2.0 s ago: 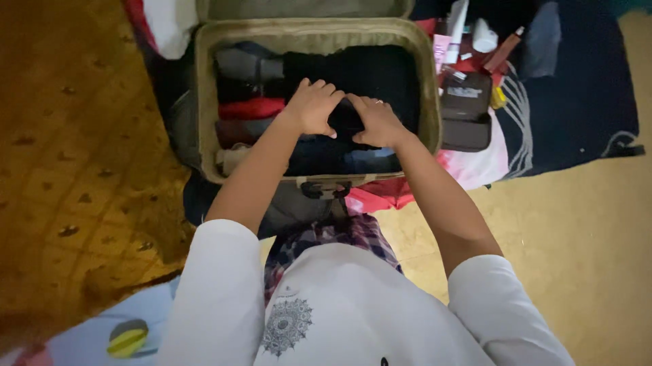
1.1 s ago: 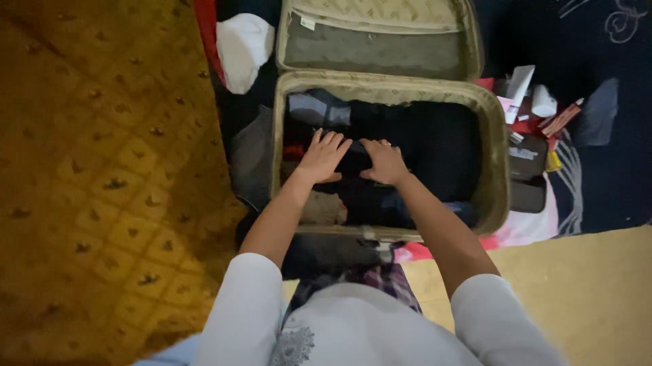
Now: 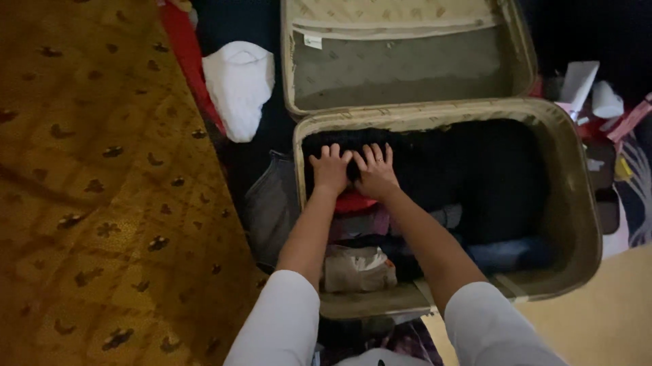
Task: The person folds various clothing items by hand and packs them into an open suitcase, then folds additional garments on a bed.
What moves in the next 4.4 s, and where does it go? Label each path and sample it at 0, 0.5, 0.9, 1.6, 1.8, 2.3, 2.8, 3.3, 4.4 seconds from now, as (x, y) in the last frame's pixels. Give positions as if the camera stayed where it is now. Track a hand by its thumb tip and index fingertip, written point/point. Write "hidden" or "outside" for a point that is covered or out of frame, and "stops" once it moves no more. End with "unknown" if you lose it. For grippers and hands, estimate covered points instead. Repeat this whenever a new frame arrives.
rolled dark navy garment: (348, 143) (361, 148) (379, 166) (379, 166) (379, 166) (379, 166) hidden hidden hidden
left hand: (344, 172)/(347, 153) (348, 165)/(346, 147) (397, 193)/(404, 170) (609, 276)/(633, 252) outside outside outside (640, 156)/(630, 138) outside
right hand: (355, 180)/(355, 150) (364, 183)/(367, 148) (417, 202)/(436, 169) (596, 286)/(641, 264) (638, 303)/outside outside outside outside outside

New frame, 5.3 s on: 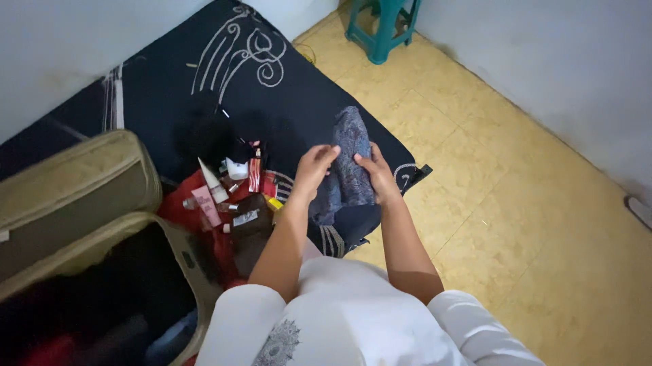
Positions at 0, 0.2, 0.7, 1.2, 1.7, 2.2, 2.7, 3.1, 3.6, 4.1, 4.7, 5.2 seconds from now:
blue-grey patterned garment: (349, 163) (344, 161) (338, 169) (340, 175) (338, 173) (318, 132) (328, 161) (332, 164) (331, 161) (333, 161) (333, 156) (334, 152)
left hand: (337, 151)/(333, 149) (347, 157)/(337, 145) (331, 144)/(349, 134) (317, 146)/(315, 135) (306, 139)/(304, 132) (296, 110)/(294, 103) (304, 203)/(307, 195) (311, 207)/(310, 202) (314, 202)/(315, 193) (325, 194)/(327, 191) (326, 188)/(329, 178) (330, 180)/(332, 173)
right hand: (356, 155)/(356, 141) (355, 151)/(354, 145) (357, 149)/(355, 125) (360, 164)/(358, 145) (361, 162)/(366, 156) (352, 123)/(344, 110) (352, 203)/(341, 195) (349, 207)/(349, 202) (335, 205)/(330, 196) (338, 197)/(335, 189) (337, 191)/(334, 179) (335, 179)/(336, 166)

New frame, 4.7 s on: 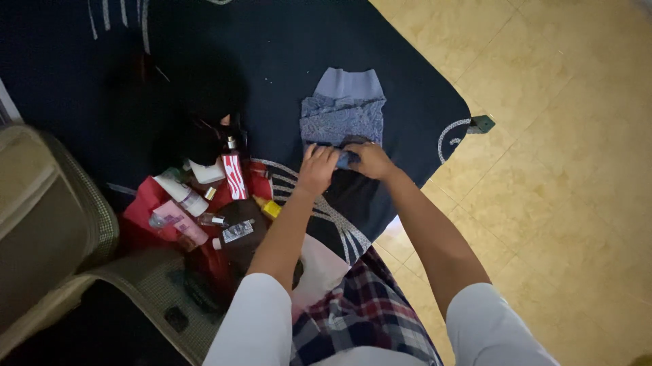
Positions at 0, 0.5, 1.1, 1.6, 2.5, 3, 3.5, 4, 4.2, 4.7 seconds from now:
blue-grey patterned garment: (343, 120) (345, 115) (332, 116) (334, 165) outside outside outside outside outside outside
left hand: (335, 166)/(337, 151) (340, 154)/(341, 141) (327, 144)/(312, 123) (345, 181)/(317, 153) outside outside outside outside outside (71, 361)/(62, 353)
right hand: (350, 166)/(345, 147) (347, 151)/(348, 130) (340, 141)/(342, 116) (348, 177)/(340, 171) outside/(192, 358) outside outside outside (90, 365)/(76, 351) (99, 347)/(79, 336)

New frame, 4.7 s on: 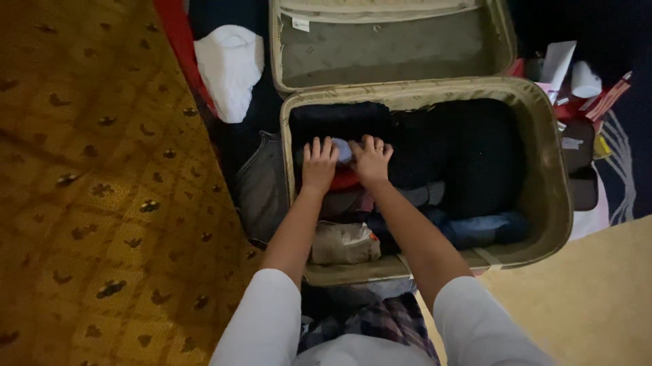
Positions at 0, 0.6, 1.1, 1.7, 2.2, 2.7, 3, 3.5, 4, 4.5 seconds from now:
blue-grey patterned garment: (341, 150) (354, 160) stops
black garment with white tag: (644, 18) (644, 18) (644, 18) (644, 18) (644, 18) (644, 18) (615, 34) outside outside outside
left hand: (332, 157)/(334, 144) (406, 200)/(410, 168) (596, 256)/(613, 224) outside outside (633, 57)/(643, 28) (590, 61)/(598, 43) outside outside outside
right hand: (352, 164)/(353, 141) (416, 196)/(433, 174) (595, 252)/(617, 235) outside (651, 188)/outside (632, 134)/(649, 118) (633, 127)/(647, 112) outside outside outside

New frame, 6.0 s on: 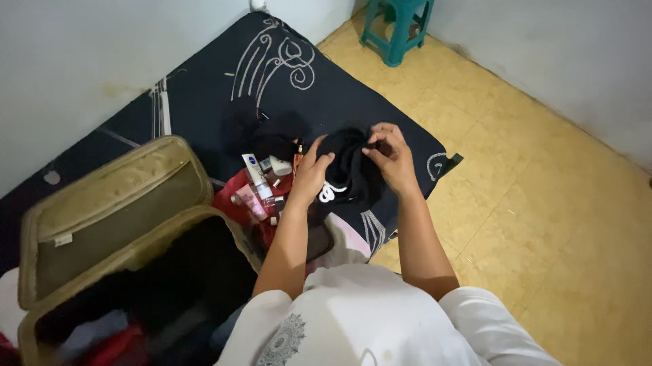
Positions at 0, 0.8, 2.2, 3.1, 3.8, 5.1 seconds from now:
black garment with white tag: (349, 168) (361, 157) (374, 151) (360, 175) (367, 169) (359, 153)
left hand: (330, 155)/(329, 138) (341, 164)/(332, 134) (344, 151)/(333, 126) (351, 160)/(350, 135) (341, 154)/(332, 131) (325, 135)/(316, 120)
right hand: (364, 152)/(372, 142) (385, 131)/(394, 123) (407, 127)/(420, 122) (359, 150)/(368, 134) (381, 137)/(389, 122) (380, 144)/(388, 123)

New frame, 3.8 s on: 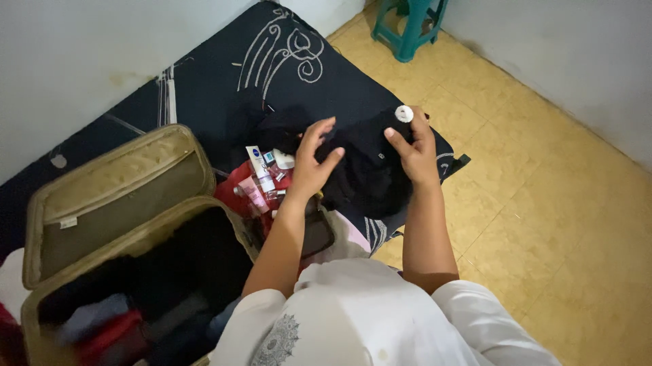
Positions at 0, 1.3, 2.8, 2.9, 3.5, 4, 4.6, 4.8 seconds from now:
black garment with white tag: (369, 165) (362, 149) (384, 132) (387, 133) (347, 146) (351, 140) (351, 126) (347, 129)
left hand: (343, 150)/(334, 126) (327, 130)/(318, 114) (339, 149)/(345, 153) (350, 168)/(348, 162) (327, 113)/(312, 89) (322, 113)/(304, 75) (309, 97)/(313, 82) (320, 105)/(304, 57)
right hand: (384, 133)/(393, 118) (383, 139)/(392, 118) (401, 96)/(431, 75) (403, 96)/(432, 75) (374, 139)/(406, 88) (376, 129)/(401, 90) (376, 132)/(407, 73) (372, 124)/(403, 59)

